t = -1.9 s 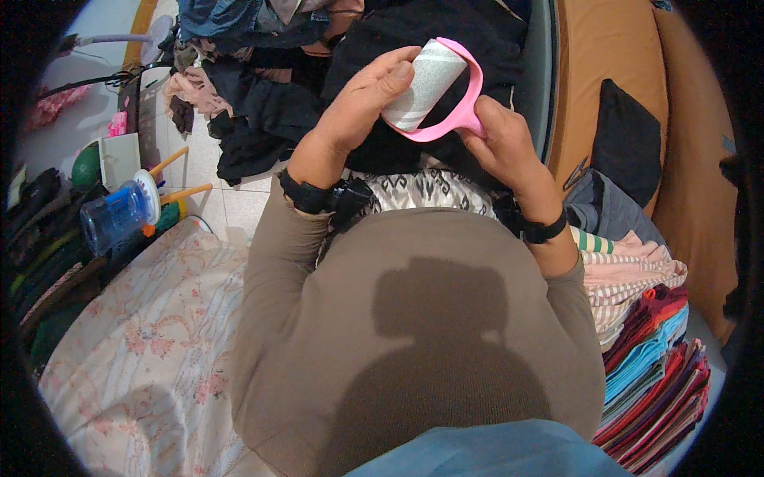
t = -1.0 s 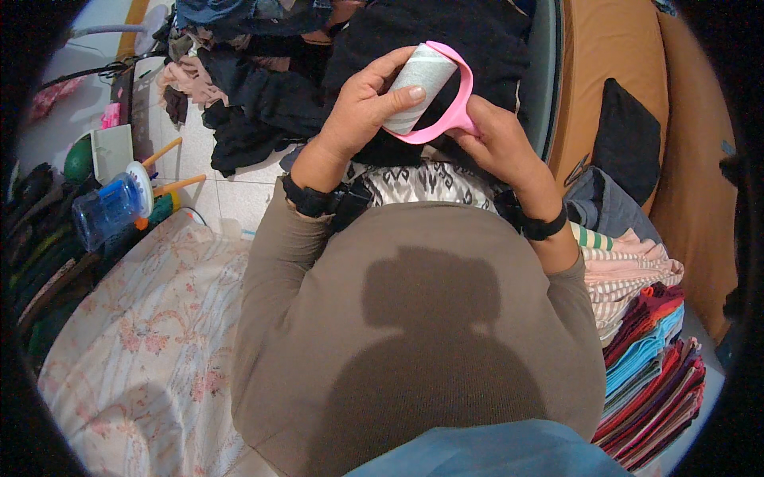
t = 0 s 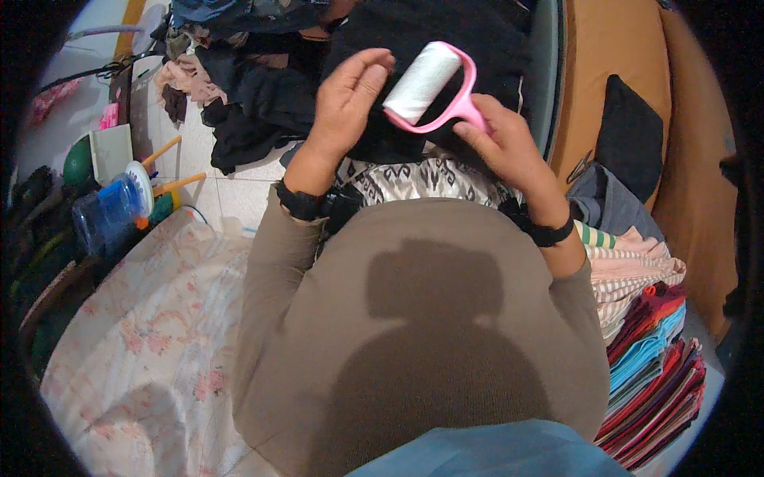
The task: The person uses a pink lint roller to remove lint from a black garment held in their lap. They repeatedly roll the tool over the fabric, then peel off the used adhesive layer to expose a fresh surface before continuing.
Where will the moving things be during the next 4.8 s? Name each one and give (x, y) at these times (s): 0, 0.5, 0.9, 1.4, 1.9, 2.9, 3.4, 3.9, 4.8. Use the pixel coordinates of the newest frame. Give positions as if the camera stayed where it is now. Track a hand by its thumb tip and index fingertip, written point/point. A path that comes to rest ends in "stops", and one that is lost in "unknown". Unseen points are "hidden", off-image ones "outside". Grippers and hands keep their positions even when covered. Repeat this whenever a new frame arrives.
pink lint roller: (437, 94) (374, 36) (484, 103) (415, 43) (539, 115) (402, 119) (406, 131) (418, 130) (405, 154)
left hand: (381, 71)/(382, 55) (333, 43)/(336, 35) (341, 44)/(338, 39) (342, 44)/(338, 29) (343, 48)/(345, 28) (371, 87)/(380, 61) (372, 100)/(378, 58) (375, 126)/(381, 85) (362, 143)/(366, 121)
right hand: (456, 131)/(463, 105) (398, 58)/(409, 50) (506, 128)/(519, 125) (450, 69)/(462, 58) (550, 134)/(561, 131) (439, 135)/(438, 118) (445, 136)/(439, 118) (438, 104)/(428, 90) (401, 156)/(398, 106)

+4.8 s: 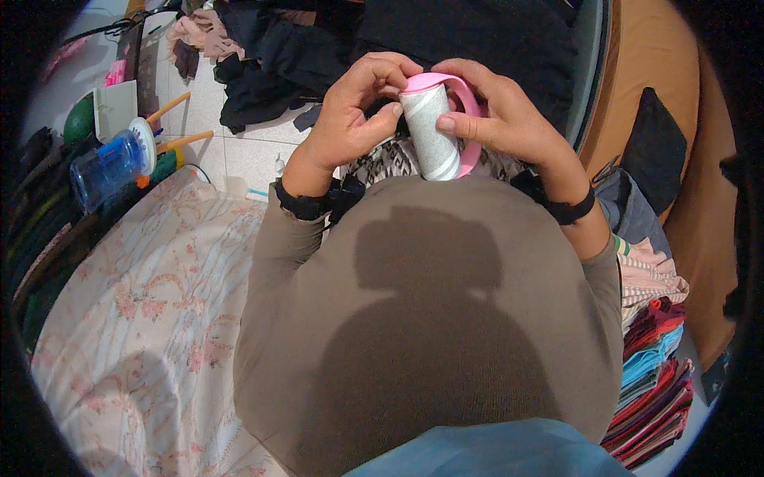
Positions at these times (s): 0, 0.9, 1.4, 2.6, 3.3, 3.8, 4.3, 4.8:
left hand: (396, 109)/(404, 85) (395, 107)/(412, 96) (394, 113)/(401, 101) (395, 113)/(407, 107) (400, 115)/(411, 106) (399, 113)/(404, 106) (390, 118)/(413, 102) (397, 118)/(402, 103)
right hand: (441, 127)/(438, 75) (416, 132)/(417, 64) (418, 134)/(418, 68) (438, 130)/(413, 80) (439, 132)/(413, 82) (440, 131)/(414, 80) (440, 128)/(416, 74) (462, 125)/(433, 71)

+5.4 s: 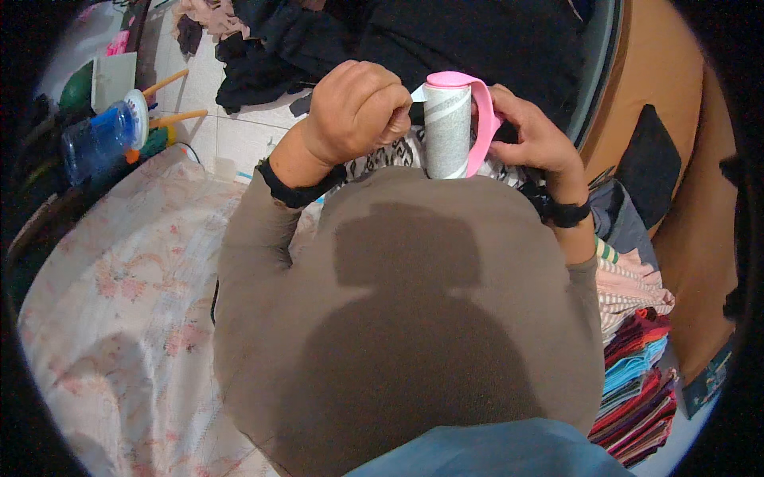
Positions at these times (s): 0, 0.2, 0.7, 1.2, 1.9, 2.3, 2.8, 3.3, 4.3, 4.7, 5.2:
pink lint roller: (461, 125) (468, 117) (498, 69) (482, 53) (477, 48) (477, 43) (477, 41) (469, 36) (469, 33) (489, 23) (485, 23)
linty adhesive sheet: (445, 128) (451, 118) (479, 49) (467, 34) (462, 30) (459, 26) (452, 25) (385, 23) (144, 118) (221, 146) (255, 191)
left hand: (398, 99)/(402, 98) (403, 89)/(405, 88) (409, 37)/(409, 26) (413, 32)/(404, 3) (410, 25)/(395, 2) (417, 32)/(397, 14) (396, 34)/(367, 15) (295, 24)/(260, 3) (59, 188)/(47, 175) (178, 144)/(174, 140) (232, 190)/(234, 185)
right hand: (489, 143)/(471, 106) (488, 121)/(479, 102) (509, 91)/(492, 85) (502, 72)/(473, 84) (485, 70)/(476, 78) (484, 67)/(474, 74) (480, 68)/(471, 71) (470, 64)/(463, 68) (474, 58)/(469, 67) (490, 49)/(480, 56) (490, 51)/(474, 55)

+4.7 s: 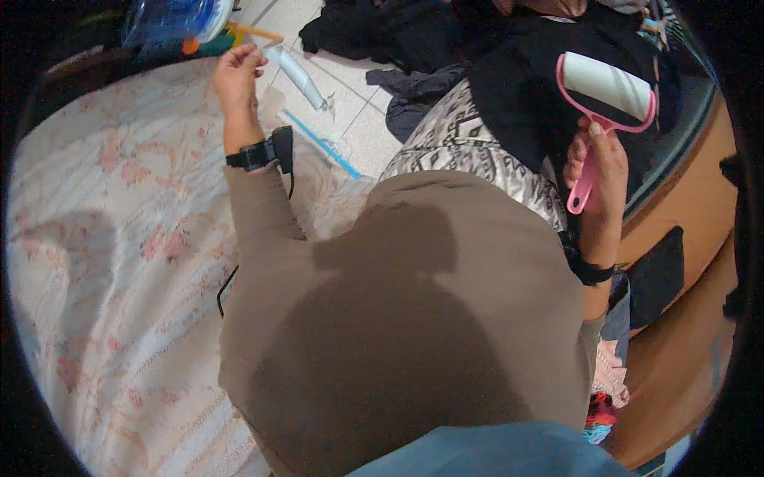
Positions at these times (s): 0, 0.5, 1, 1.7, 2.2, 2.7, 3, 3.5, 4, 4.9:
pink lint roller: (603, 101) (602, 101) (581, 94) (555, 110) (589, 104) (594, 107) (589, 105) (582, 95) (589, 93) (593, 136)
linty adhesive sheet: (297, 76) (295, 136) hidden hidden hidden hidden hidden hidden hidden hidden
left hand: (256, 53)/(254, 47) (274, 124)/(277, 121) (336, 44)/(333, 37) (565, 90)/(582, 29) (549, 73)/(564, 33) (551, 111)/(553, 63) (546, 109)/(541, 52) (554, 101)/(527, 36) (558, 99)/(531, 29) (549, 105)/(576, 61)
right hand: (594, 122)/(581, 122) (595, 124)/(579, 119) (580, 121)/(562, 120) (570, 138)/(547, 144) (590, 147)/(598, 130) (597, 150)/(620, 141) (594, 147)/(617, 138) (582, 138)/(609, 130) (574, 139)/(603, 134) (557, 159)/(561, 117)

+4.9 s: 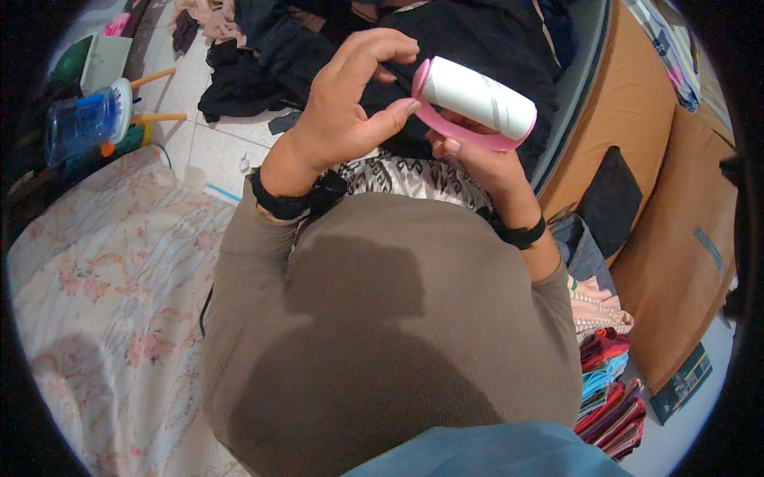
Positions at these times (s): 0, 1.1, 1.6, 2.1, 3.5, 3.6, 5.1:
left hand: (410, 101)/(416, 48) (421, 100)/(424, 90) (424, 83)/(422, 67) (421, 89)/(423, 67) (416, 89)/(419, 66) (417, 88)/(419, 68) (413, 69)/(415, 63)
right hand: (445, 143)/(439, 102) (454, 142)/(450, 98) (449, 126)/(438, 97) (456, 112)/(437, 95) (441, 117)/(432, 101) (443, 116)/(432, 99) (435, 137)/(436, 113)

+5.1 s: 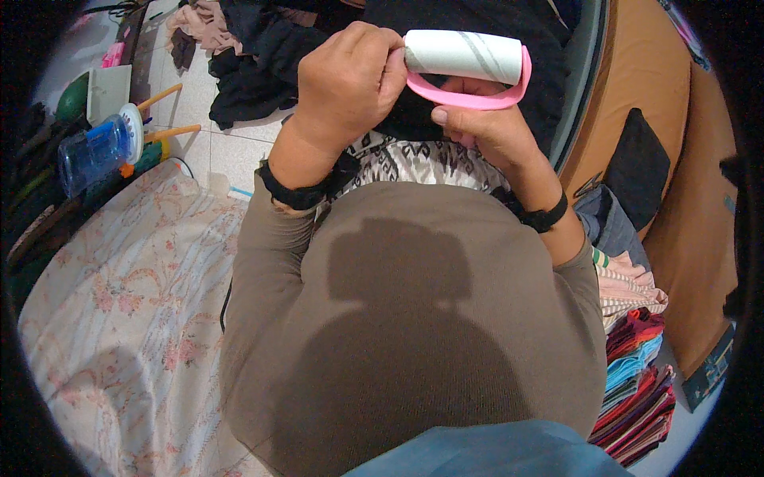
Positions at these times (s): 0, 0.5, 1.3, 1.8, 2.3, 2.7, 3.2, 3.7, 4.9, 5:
pink lint roller: (464, 72) (463, 71) (462, 69) (465, 64) (461, 62) (463, 62) (480, 56) (481, 60) (427, 8) (441, 19)
thin white tear-off strip: (425, 60) (422, 59) (421, 58) (414, 45) (359, 32) (329, 58) (241, 135) (241, 189) hidden hidden
left hand: (397, 50)/(397, 44) (391, 51)/(390, 42) (397, 53)/(394, 48) (345, 45)/(349, 37) (278, 43)/(280, 34) (222, 59)/(221, 45) (170, 140)/(165, 140) (226, 211)/(223, 217) (374, 35)/(372, 24) (376, 37)/(374, 27)
right hand: (434, 118)/(434, 92) (435, 116)/(436, 96) (434, 113)/(427, 80) (440, 105)/(439, 83) (439, 102)/(439, 82) (439, 102)/(442, 84) (459, 97)/(457, 82) (466, 104)/(461, 85) (446, 32)/(459, 28) (460, 45)/(472, 39)

